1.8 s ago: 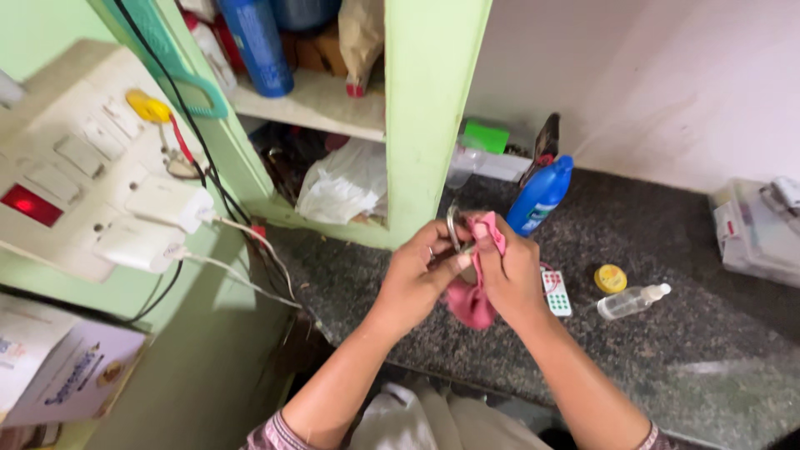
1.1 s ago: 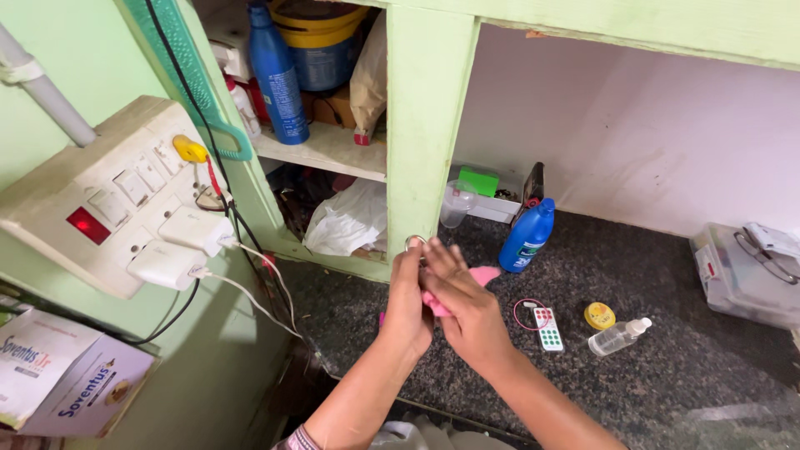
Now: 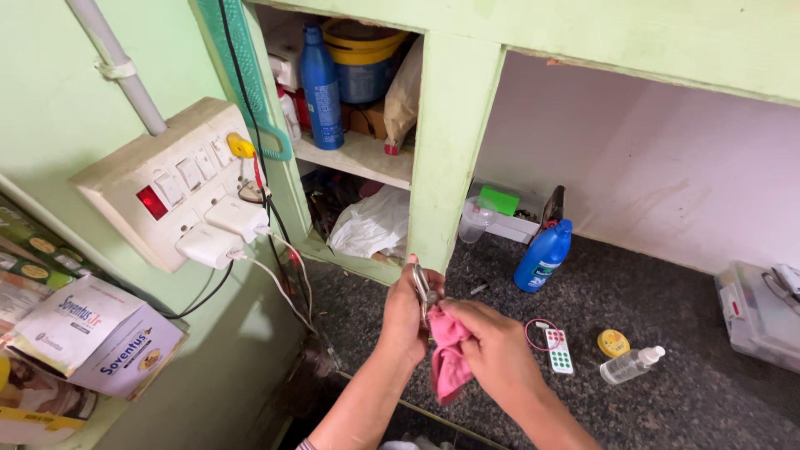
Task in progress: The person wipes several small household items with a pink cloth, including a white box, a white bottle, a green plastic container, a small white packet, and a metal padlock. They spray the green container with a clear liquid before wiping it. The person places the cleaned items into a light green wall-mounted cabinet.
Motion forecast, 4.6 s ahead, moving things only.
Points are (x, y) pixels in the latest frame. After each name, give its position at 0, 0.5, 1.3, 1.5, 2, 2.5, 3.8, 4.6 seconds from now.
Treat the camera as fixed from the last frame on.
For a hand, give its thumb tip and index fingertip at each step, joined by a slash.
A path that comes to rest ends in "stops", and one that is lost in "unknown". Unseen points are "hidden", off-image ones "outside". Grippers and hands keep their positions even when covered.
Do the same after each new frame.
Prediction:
metal padlock with keys: (426, 300) (428, 281) (387, 18) outside outside outside hidden hidden
pink cloth: (450, 347) (457, 336) (400, 72) outside (424, 31) outside (504, 394) (497, 342)
left hand: (409, 260)/(437, 279) (436, 268)/(432, 246) outside outside outside outside (454, 370)/(459, 346) (487, 358)/(489, 332)
right hand: (461, 334)/(445, 301) (484, 291)/(473, 278) (416, 59)/(412, 5) outside outside outside (518, 421)/(507, 383) (522, 366)/(509, 328)

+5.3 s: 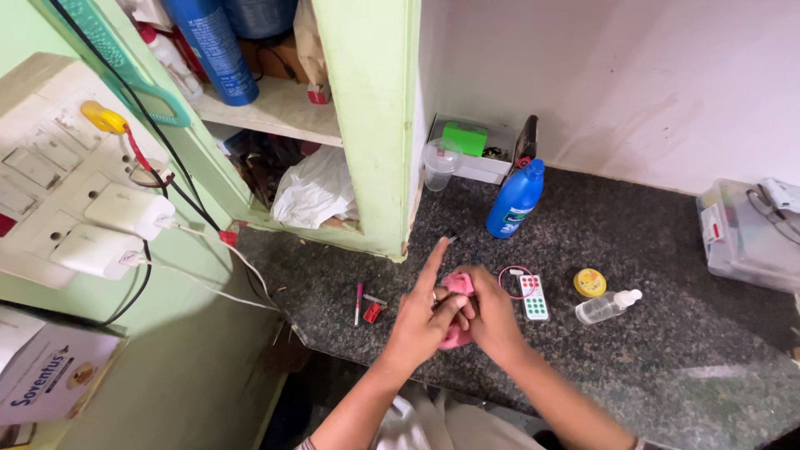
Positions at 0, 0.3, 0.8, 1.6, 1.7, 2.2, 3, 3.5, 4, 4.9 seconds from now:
pink cloth: (458, 307) (462, 322) (467, 303) (474, 310) (471, 318) (476, 320) (457, 328) stops
green bangles: hidden (461, 298) (467, 291) (472, 294) (473, 291) (474, 283) (453, 305) (516, 318) (699, 279) (682, 197)
left hand: (459, 304)/(442, 243) (460, 305)/(440, 250) (445, 279)/(444, 257) (454, 273)/(458, 251) (453, 271)/(457, 251) (455, 263)/(460, 260) (439, 290)/(449, 272) (506, 302)/(501, 297) (643, 286)/(641, 282) (563, 283)/(564, 274)
right hand: (461, 299)/(457, 279) (472, 300)/(466, 283) (470, 297)/(460, 286) (485, 299)/(472, 282) (481, 301)/(466, 288) (499, 315)/(490, 286) (463, 315)/(464, 299) (537, 338)/(527, 334) (684, 304)/(684, 298) (677, 213)/(680, 200)

